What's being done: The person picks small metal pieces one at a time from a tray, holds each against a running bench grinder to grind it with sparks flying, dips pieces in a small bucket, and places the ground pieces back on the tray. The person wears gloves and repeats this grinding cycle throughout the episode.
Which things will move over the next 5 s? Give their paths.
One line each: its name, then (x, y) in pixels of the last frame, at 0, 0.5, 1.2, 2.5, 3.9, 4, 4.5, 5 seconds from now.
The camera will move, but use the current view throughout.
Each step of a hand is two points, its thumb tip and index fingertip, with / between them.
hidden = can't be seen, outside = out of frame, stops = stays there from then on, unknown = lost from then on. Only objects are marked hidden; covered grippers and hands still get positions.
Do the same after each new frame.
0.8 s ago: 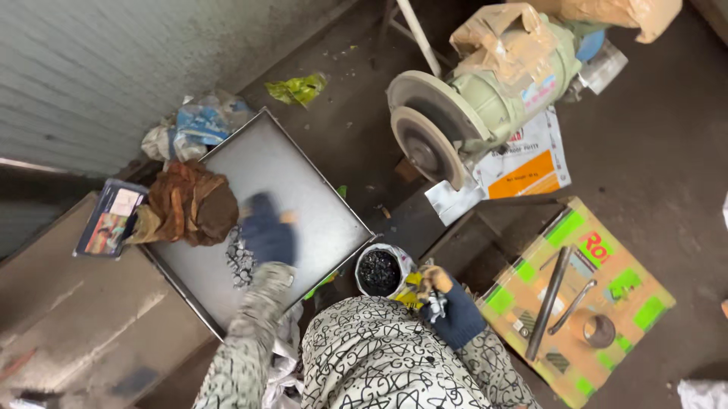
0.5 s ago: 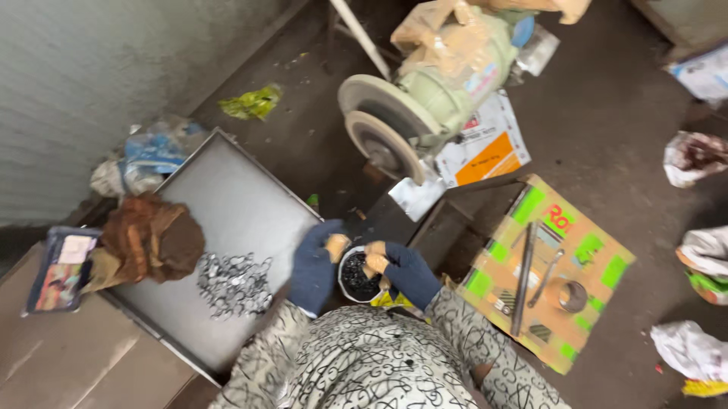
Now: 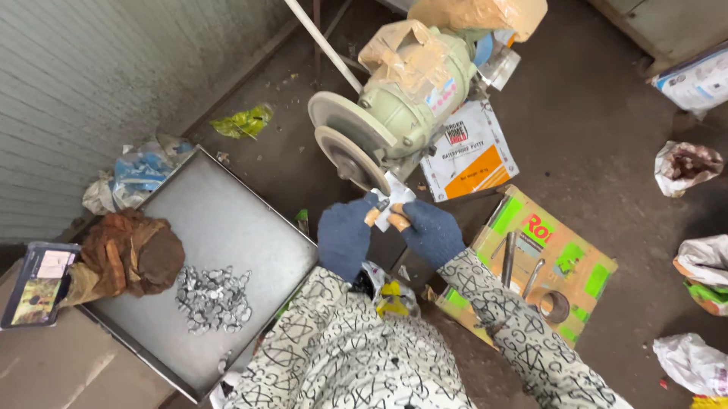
small metal piece: hidden hidden hidden hidden hidden hidden (389, 234) (391, 199)
left hand: (372, 220)/(379, 197) (372, 210)/(365, 190) (389, 216)/(385, 206) (377, 206)/(370, 200) (255, 284)/(253, 260) (262, 278)/(260, 259) (373, 243)/(370, 214) (373, 212)/(370, 201)
right hand: (390, 221)/(395, 207) (389, 215)/(397, 203) (400, 207)/(399, 194) (392, 211)/(402, 199) (445, 282)/(388, 265) (433, 280)/(384, 267) (381, 253)/(383, 235) (392, 212)/(400, 199)

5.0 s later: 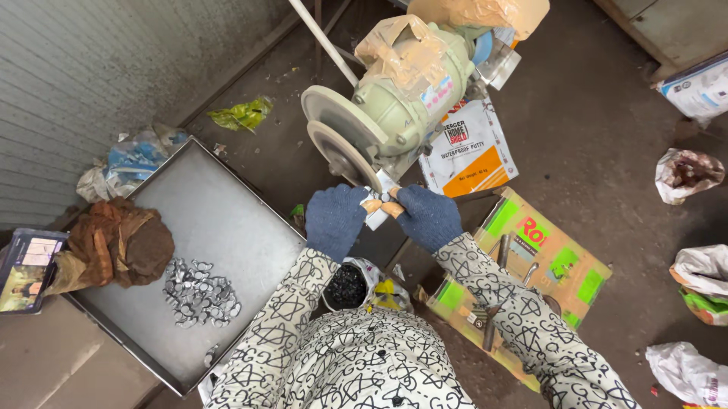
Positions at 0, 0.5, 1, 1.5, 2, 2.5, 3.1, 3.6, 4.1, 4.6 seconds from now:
small metal piece: hidden hidden hidden (364, 240) (378, 200) (382, 203) hidden hidden hidden hidden
small metal piece: hidden hidden hidden hidden hidden hidden hidden (346, 261) (385, 196) (384, 199)
left hand: (366, 209)/(363, 197) (372, 221)/(375, 203) (242, 262)/(227, 243) (353, 245)/(358, 214) (358, 216)/(361, 197) (367, 216)/(366, 201) (268, 243)/(245, 223) (331, 252)/(333, 240) (371, 206)/(366, 196) (372, 213)/(373, 195)
right hand: (384, 209)/(393, 197) (399, 201)/(398, 191) (378, 274)/(368, 276) (368, 251)/(370, 233) (383, 213)/(390, 200) (389, 211)/(387, 195) (386, 272)/(377, 280) (356, 268)/(347, 266) (386, 207)/(396, 195) (391, 204)/(388, 186)

